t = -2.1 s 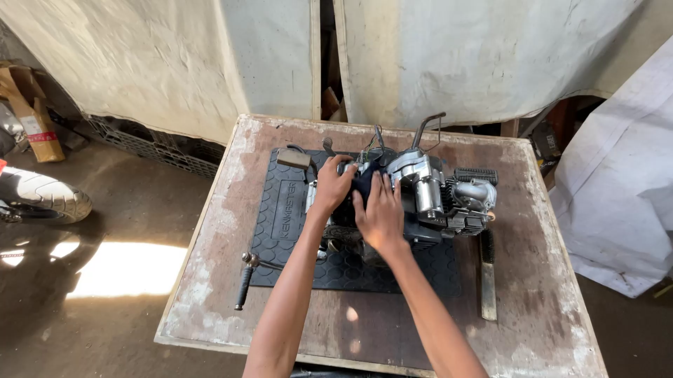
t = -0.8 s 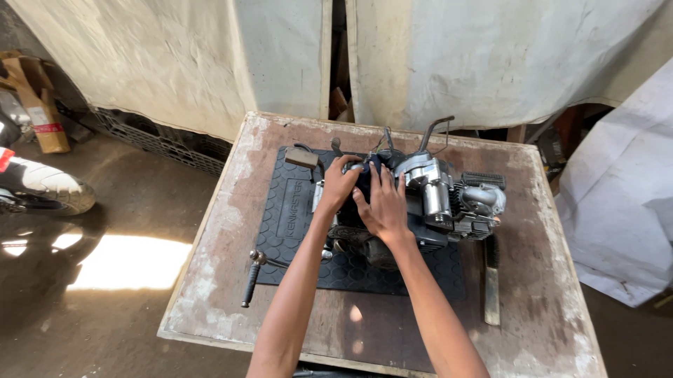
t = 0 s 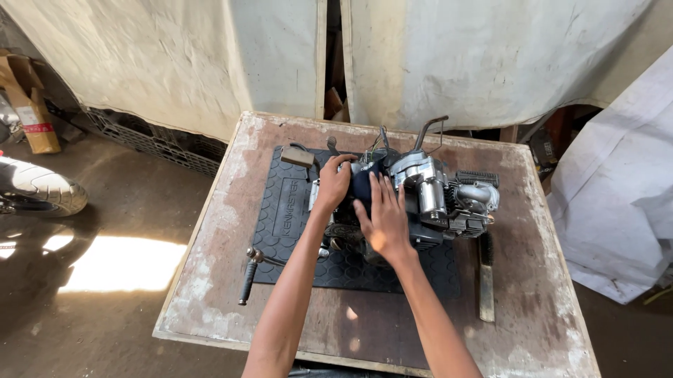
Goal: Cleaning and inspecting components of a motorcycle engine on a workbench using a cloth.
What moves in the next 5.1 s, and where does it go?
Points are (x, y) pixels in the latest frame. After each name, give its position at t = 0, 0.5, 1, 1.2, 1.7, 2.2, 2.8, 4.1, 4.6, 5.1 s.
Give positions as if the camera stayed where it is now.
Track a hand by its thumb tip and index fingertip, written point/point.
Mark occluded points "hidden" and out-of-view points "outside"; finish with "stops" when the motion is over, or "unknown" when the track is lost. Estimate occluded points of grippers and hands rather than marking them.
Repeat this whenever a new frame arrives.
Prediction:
left hand: (346, 165)/(358, 157) (347, 163)/(359, 156) (345, 163)/(358, 157) (349, 165)/(360, 160) (346, 163)/(358, 157) (346, 163)/(358, 159) (349, 166)/(359, 159) (360, 172)/(357, 160) stops
right hand: (355, 203)/(371, 173) (346, 200)/(371, 166) (338, 230)/(369, 176) (345, 235)/(370, 180) (346, 237)/(367, 173) (344, 195)/(367, 168) (351, 187)/(368, 168) (361, 185)/(379, 168) stops

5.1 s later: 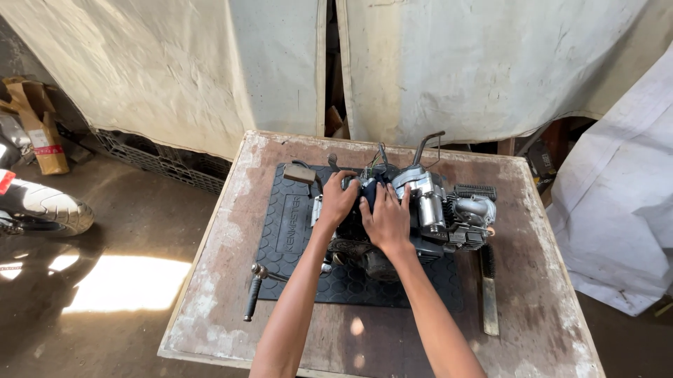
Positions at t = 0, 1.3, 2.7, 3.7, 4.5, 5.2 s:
dark navy cloth: (370, 192) (375, 184) (373, 207) (370, 191) (371, 202) (363, 202)
right hand: (362, 199)/(379, 186) (368, 194)/(379, 181) (367, 218)/(381, 198) (358, 198)/(380, 182) (358, 216)/(377, 194) (345, 220)/(375, 181)

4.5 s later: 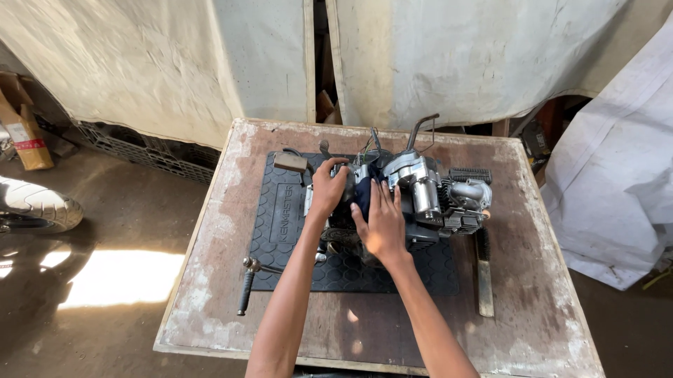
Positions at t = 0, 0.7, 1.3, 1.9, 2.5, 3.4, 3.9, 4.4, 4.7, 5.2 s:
dark navy cloth: (365, 190) (357, 190) (360, 177) (362, 180) (359, 172) (363, 192) (359, 180) (360, 174) (364, 199) (360, 177)
right hand: (352, 205)/(371, 182) (339, 209)/(369, 168) (348, 185)/(370, 168) (349, 188)/(371, 174) (351, 182)/(370, 166) (355, 206)/(372, 185) (349, 194)/(369, 174) (343, 190)/(368, 167) (347, 218)/(371, 192) (346, 192)/(368, 170)

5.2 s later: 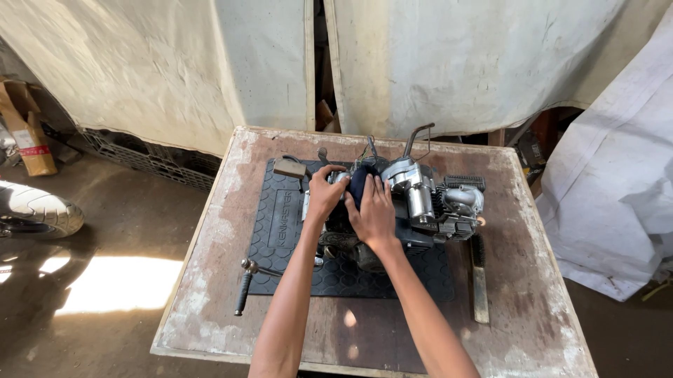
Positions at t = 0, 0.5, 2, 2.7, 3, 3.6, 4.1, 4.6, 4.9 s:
dark navy cloth: (360, 184) (361, 203) (364, 217) (361, 203) (359, 207) (358, 207) (359, 181) (358, 191) (359, 193)
right hand: (346, 197)/(367, 177) (349, 221)/(369, 198) (351, 236)/(371, 207) (344, 221)/(371, 192) (336, 224)/(370, 187) (342, 224)/(366, 196) (350, 187)/(368, 172) (349, 201)/(369, 181) (349, 205)/(367, 184)

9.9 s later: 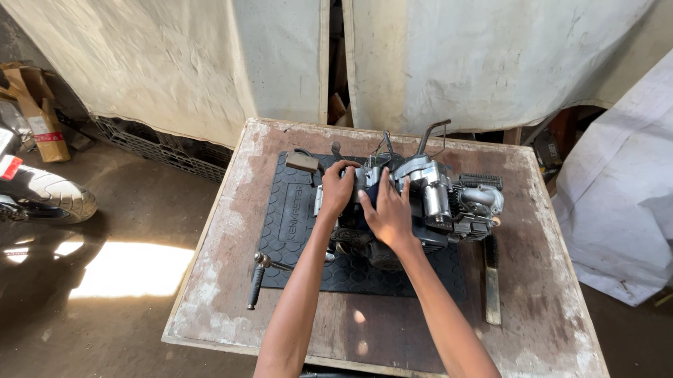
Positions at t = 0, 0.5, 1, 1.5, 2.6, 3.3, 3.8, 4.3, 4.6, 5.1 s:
dark navy cloth: (371, 195) (372, 204) (372, 214) (370, 197) (370, 211) (375, 212) (372, 214) (373, 210) (371, 215) (375, 219)
right hand: (360, 193)/(385, 170) (356, 203)/(379, 182) (360, 214)/(381, 190) (357, 190)/(378, 171) (357, 204)/(379, 182) (363, 204)/(384, 184) (359, 213)/(385, 189) (361, 203)/(383, 182) (359, 215)/(388, 186) (366, 228)/(392, 198)

